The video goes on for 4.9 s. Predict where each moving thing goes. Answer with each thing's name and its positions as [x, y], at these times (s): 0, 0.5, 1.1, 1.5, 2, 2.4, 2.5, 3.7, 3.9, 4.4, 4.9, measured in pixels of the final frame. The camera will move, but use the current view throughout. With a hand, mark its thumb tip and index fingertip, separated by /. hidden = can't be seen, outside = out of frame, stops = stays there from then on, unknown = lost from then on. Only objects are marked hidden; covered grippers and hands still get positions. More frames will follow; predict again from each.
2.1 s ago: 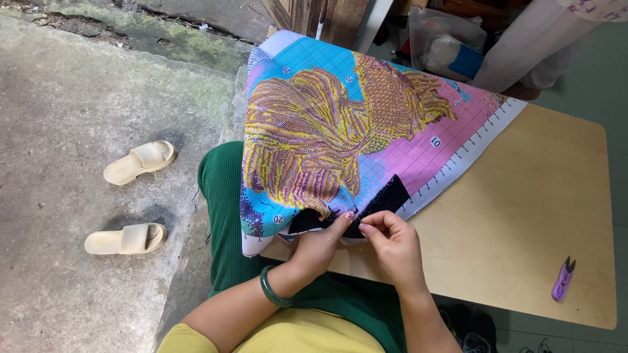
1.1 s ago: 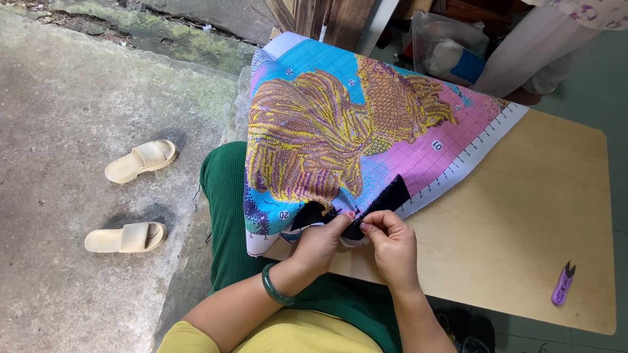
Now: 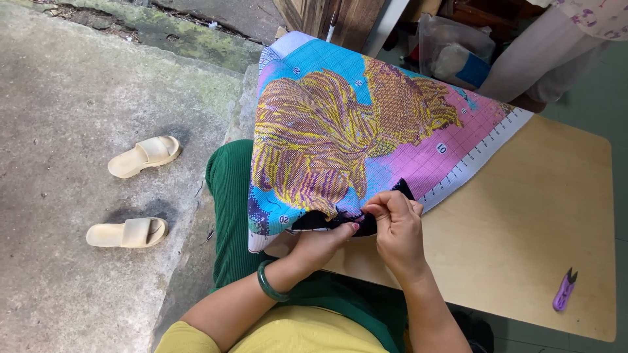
needle with dark thread: [360, 212] [390, 198] [369, 220] [364, 219] [364, 219] [363, 222] [362, 221] [363, 221] [362, 221] [363, 220] [360, 216]
left hand: [361, 220]/[355, 207] [370, 221]/[355, 221] [356, 217]/[355, 213] [356, 216]/[355, 209] [356, 216]/[355, 204] [358, 219]/[359, 207] [358, 219]/[360, 207] [357, 214]/[361, 222] [357, 214]/[358, 218] [358, 215]/[358, 221] [374, 207]/[365, 212]
right hand: [368, 204]/[369, 210] [394, 196]/[400, 192] [379, 228]/[374, 223] [373, 230]/[366, 222] [374, 229]/[365, 221] [370, 229]/[365, 228] [370, 228]/[365, 228] [367, 226]/[366, 226] [366, 227]/[366, 225] [368, 225]/[365, 224] [374, 214]/[370, 201]

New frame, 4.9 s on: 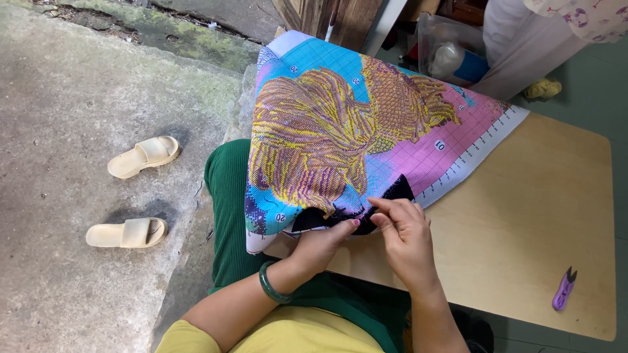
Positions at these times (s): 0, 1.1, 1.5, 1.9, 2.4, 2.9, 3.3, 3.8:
needle with dark thread: [359, 216] [359, 215] [364, 211] [391, 203] [366, 215] stops
left hand: [372, 206]/[364, 211] [358, 223]/[353, 223] [363, 221]/[356, 215] [365, 223]/[360, 217] [358, 218]/[359, 205] [359, 220]/[361, 211] stops
right hand: [373, 214]/[369, 201] [361, 216]/[362, 216] [369, 210]/[370, 210] [396, 199]/[402, 198] [379, 228]/[369, 215] stops

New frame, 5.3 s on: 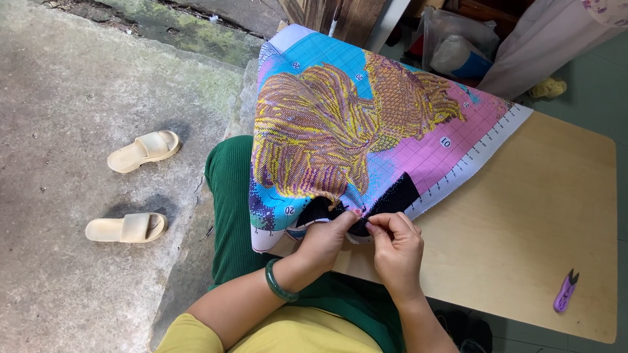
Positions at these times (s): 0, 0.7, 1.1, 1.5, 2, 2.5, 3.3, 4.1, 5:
needle with dark thread: [365, 219] [357, 213] [363, 211] [378, 205] [393, 209] [386, 216] [369, 216] [367, 218] [366, 221]
left hand: [359, 213]/[359, 217] [358, 227]/[355, 218] [369, 222]/[359, 217] [370, 228]/[359, 231] [362, 223]/[364, 220] [362, 219]/[365, 211] [359, 216]/[361, 204] [360, 217]/[363, 209] [360, 213]/[360, 213]
right hand: [369, 225]/[368, 223] [359, 216]/[359, 214] [367, 211]/[364, 213] [381, 204]/[379, 204] [395, 212]/[399, 205] [389, 223]/[391, 212] [382, 230]/[373, 214] [377, 228]/[371, 219] [372, 226]/[370, 225]

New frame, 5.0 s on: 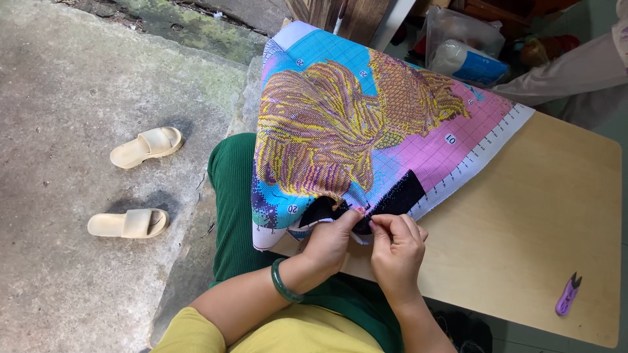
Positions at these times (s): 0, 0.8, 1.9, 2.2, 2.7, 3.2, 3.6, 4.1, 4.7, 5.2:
needle with dark thread: [368, 218] [361, 212] [379, 203] [393, 200] [377, 210] [369, 210] stops
left hand: [362, 210]/[362, 210] [361, 221]/[357, 200] [369, 216]/[363, 207] [358, 222]/[354, 217] [367, 212]/[344, 204] [379, 199]/[355, 201] [376, 204]/[356, 202] [380, 198]/[358, 199] [385, 197]/[361, 203] [378, 204]/[356, 199]
right hand: [374, 223]/[372, 222] [370, 215]/[364, 206] [377, 207]/[382, 197] [396, 195]/[403, 193] [387, 214]/[379, 214] [394, 213]/[374, 212] [394, 212]/[373, 213] [386, 212]/[371, 213] [391, 214]/[376, 212] [395, 213]/[378, 214]

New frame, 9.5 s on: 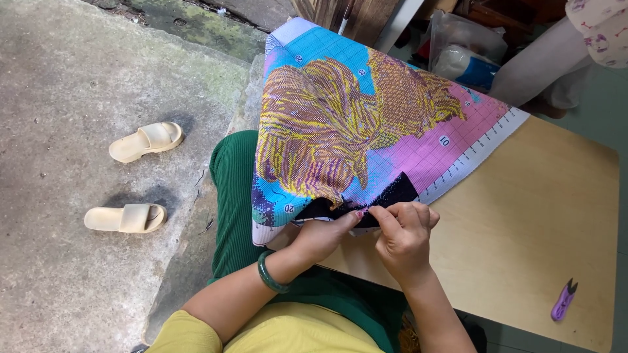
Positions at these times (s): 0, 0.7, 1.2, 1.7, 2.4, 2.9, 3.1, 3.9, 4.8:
left hand: [377, 202]/[359, 203] [385, 190]/[357, 202] [382, 192]/[356, 202] [383, 191]/[356, 199] [380, 197]/[354, 204] [378, 197]/[354, 200] [377, 199]/[354, 203] [382, 195]/[354, 203] [380, 192]/[352, 201]

